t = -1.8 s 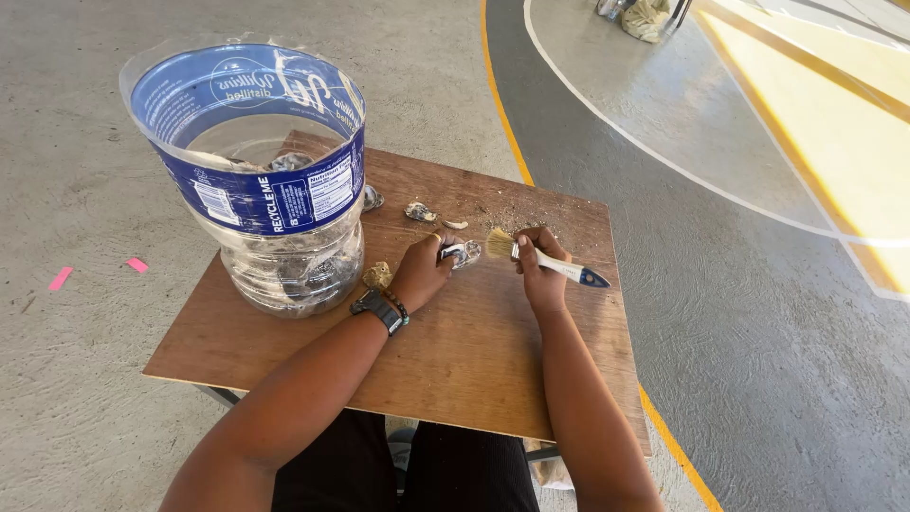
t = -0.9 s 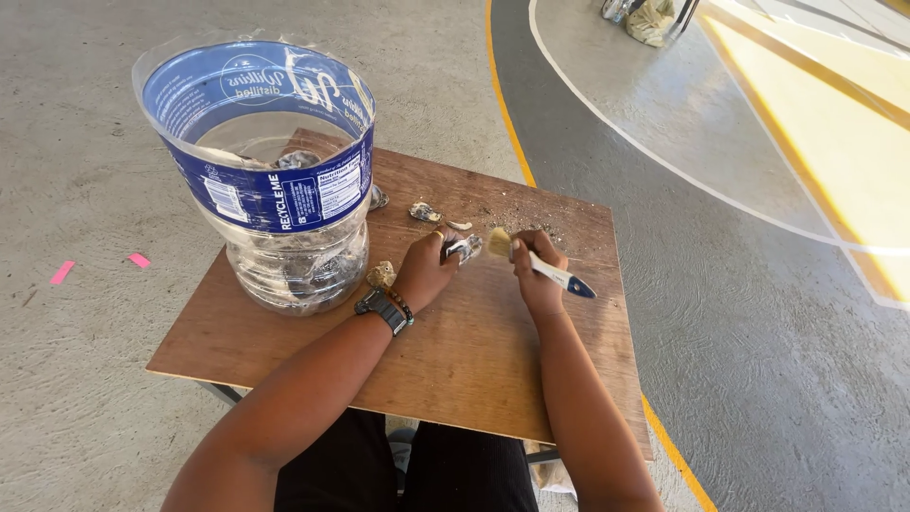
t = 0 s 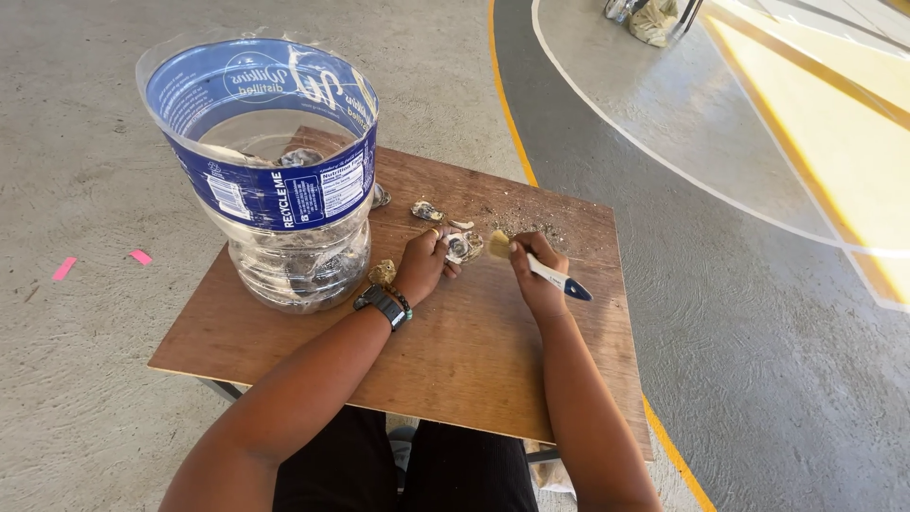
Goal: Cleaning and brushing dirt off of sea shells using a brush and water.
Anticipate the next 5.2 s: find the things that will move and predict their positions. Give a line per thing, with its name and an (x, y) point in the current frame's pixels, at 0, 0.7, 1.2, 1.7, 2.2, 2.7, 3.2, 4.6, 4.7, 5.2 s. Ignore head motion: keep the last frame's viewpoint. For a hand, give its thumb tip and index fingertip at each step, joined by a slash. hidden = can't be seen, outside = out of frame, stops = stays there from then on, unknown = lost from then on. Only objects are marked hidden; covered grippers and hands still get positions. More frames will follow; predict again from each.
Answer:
paintbrush with white and blue handle: (539, 267) (511, 270) (512, 272) (521, 263) (522, 267) (517, 269) (522, 265) (521, 270) (530, 261) (538, 259)
left hand: (447, 238)/(456, 232) (453, 252)/(457, 236) (456, 253)/(460, 238) (459, 256)/(464, 239) (458, 255)/(464, 239) (458, 252)/(456, 239) (457, 251)/(461, 254) stops
right hand: (514, 241)/(514, 243) (485, 252)/(484, 254) (485, 250)/(483, 256) (498, 243)/(493, 247) (495, 247)/(494, 250) (494, 248)/(490, 254) (498, 246)/(492, 250) (491, 251)/(489, 255) (506, 243)/(502, 245) (515, 237)/(513, 239)

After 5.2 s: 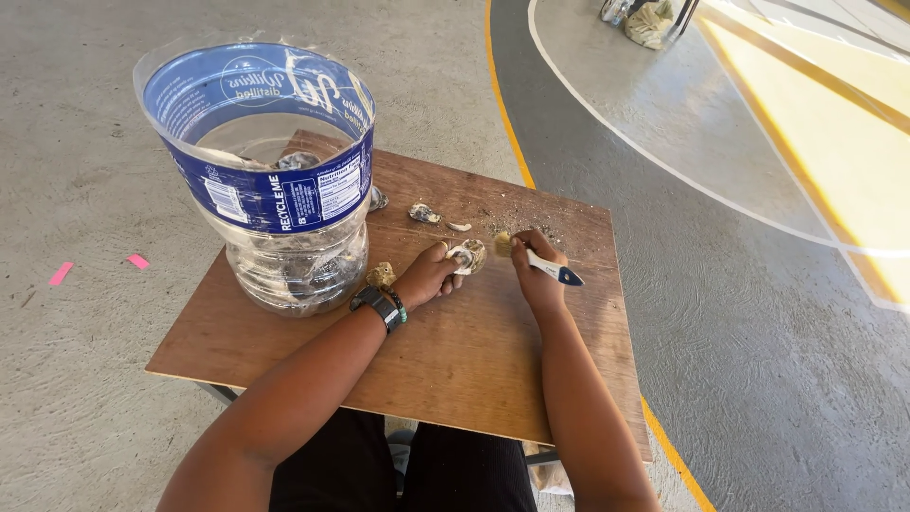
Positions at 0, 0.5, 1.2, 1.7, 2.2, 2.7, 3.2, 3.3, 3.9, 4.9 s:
paintbrush with white and blue handle: (539, 262) (527, 266) (527, 274) (529, 277) (542, 262) (545, 273) (541, 268) (534, 270) stops
right hand: (516, 240)/(514, 241) (504, 247)/(503, 247) (498, 255)/(493, 259) (497, 256)/(494, 258) (518, 240)/(516, 244) (514, 248)/(508, 250) (511, 244)/(506, 248) (499, 250)/(495, 255) (491, 253)/(489, 257) (500, 250)/(497, 254)

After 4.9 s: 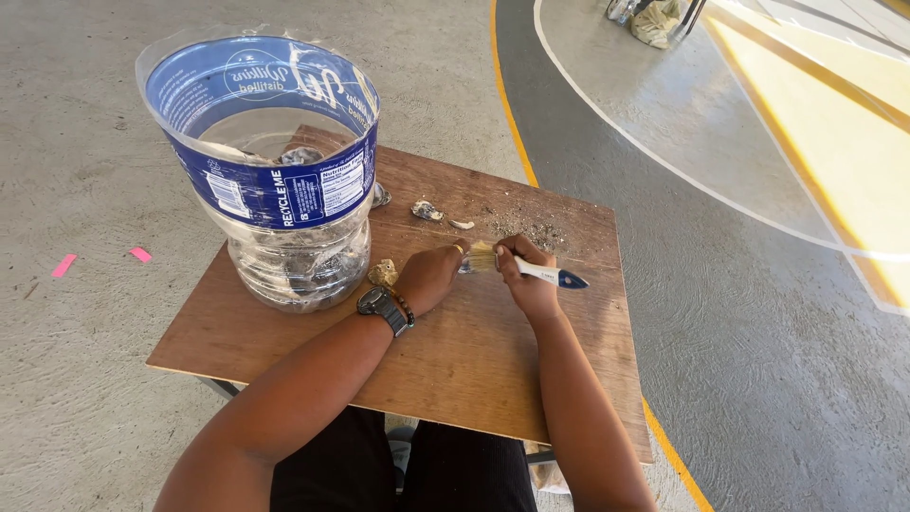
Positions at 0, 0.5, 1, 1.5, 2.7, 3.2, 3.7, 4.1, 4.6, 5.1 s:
gray and white oyster shell: (465, 265) (463, 265) (468, 244) (461, 247) (462, 246) (460, 241) (459, 244) (461, 246) (462, 252) (477, 256)

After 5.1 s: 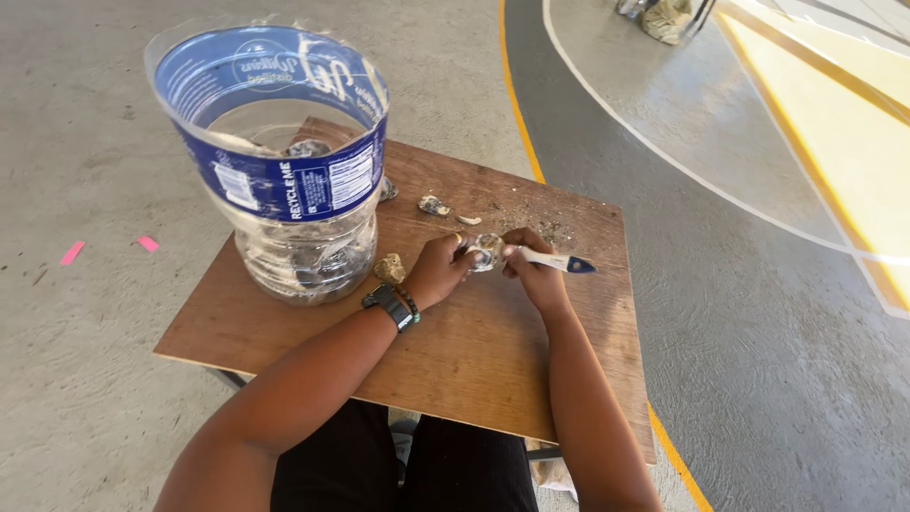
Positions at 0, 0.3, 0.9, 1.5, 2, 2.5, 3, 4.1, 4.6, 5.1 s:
paintbrush with white and blue handle: (539, 257) (549, 265) (653, 254) (644, 414) (660, 383) (537, 254) (514, 250) (515, 255) (510, 251) (521, 254)
gray and white oyster shell: (485, 253) (501, 259) (608, 217) hidden hidden hidden hidden hidden hidden hidden
tan oyster shell with white inside: (390, 267) (406, 264) (440, 257) (473, 250) (461, 237) (447, 245) (451, 243) (458, 251) stops
left hand: (480, 255)/(482, 244) (460, 252)/(454, 238) (397, 277)/(392, 266) (461, 244)/(475, 253) (453, 230)/(465, 234) (445, 244)/(450, 236) (448, 242)/(450, 238) (454, 257)/(463, 238) stops
right hand: (504, 246)/(503, 245) (512, 251)/(514, 250) (638, 215)/(629, 209) (618, 394)/(613, 395) (644, 365)/(638, 374) (508, 242)/(505, 241) (488, 228)/(489, 234) (489, 237)/(492, 244) (483, 248)/(486, 260) (493, 238)/(495, 250)

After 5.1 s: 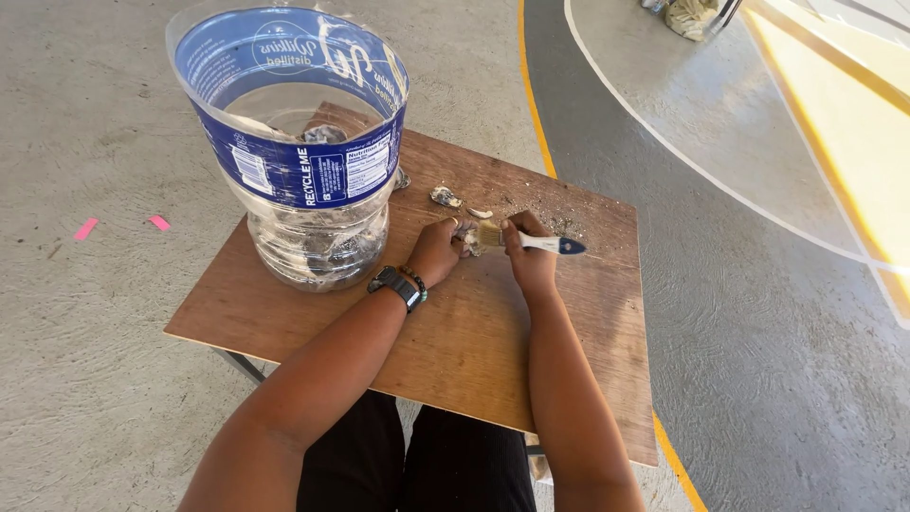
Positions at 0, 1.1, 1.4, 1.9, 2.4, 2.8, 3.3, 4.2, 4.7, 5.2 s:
paintbrush with white and blue handle: (532, 240) (543, 240) (524, 246) (543, 243) (557, 249) (553, 250) (551, 253) (559, 249) (549, 254) (512, 254)
tan oyster shell with white inside: (471, 239) (474, 246) (477, 248) (476, 245) (479, 243) (479, 243) (475, 240) (476, 240) (473, 238) (467, 220)
left hand: (466, 243)/(475, 225) (471, 228)/(466, 245) (468, 228)/(466, 245) (473, 231)/(469, 247) (475, 226)/(469, 245) (475, 228)/(468, 245) (471, 227)/(469, 242) (471, 222)/(466, 241) (470, 222)/(467, 241) (455, 207)/(456, 225)
right hand: (505, 223)/(506, 235) (518, 221)/(519, 231) (496, 231)/(498, 238) (518, 221)/(518, 231) (533, 223)/(531, 230) (529, 224)/(528, 229) (525, 225)/(521, 235) (533, 221)/(526, 229) (524, 225)/(519, 231) (487, 256)/(484, 259)

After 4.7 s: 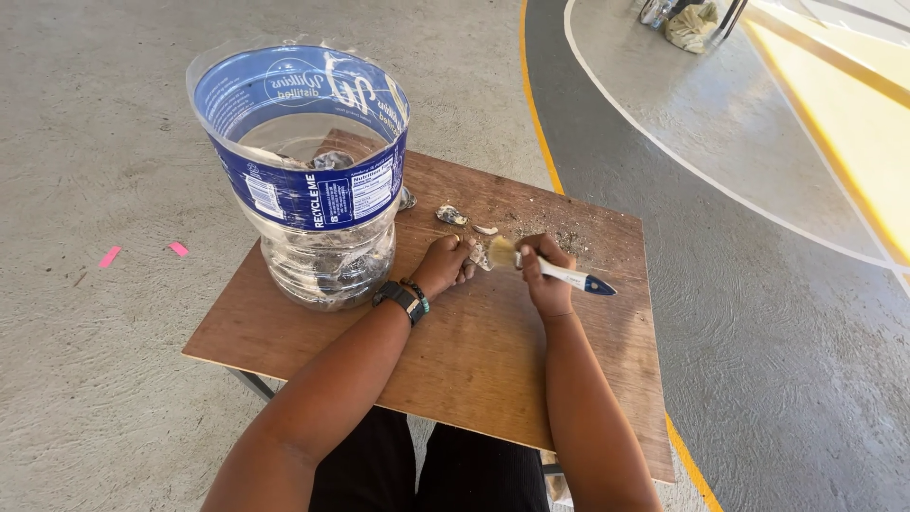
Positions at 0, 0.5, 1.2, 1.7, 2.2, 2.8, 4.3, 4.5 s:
paintbrush with white and blue handle: (552, 269) (516, 269) (564, 256) (556, 259) (544, 262) (522, 259) (545, 266) (530, 264)
tan oyster shell with white inside: (478, 255) (471, 237) (469, 235) (476, 246) (476, 249) (472, 254) stops
left hand: (474, 239)/(471, 258) (459, 225)/(461, 242) (458, 228)/(460, 242) (468, 240)/(469, 249) (472, 240)/(472, 246) (471, 243)/(474, 246) (466, 234)/(459, 257) (469, 234)/(461, 257)
right hand: (526, 241)/(522, 247) (492, 272)/(489, 275) (539, 233)/(537, 239) (529, 235)/(527, 241) (522, 234)/(520, 239) (497, 244)/(499, 245) (514, 239)/(512, 243) (502, 245)/(501, 248)

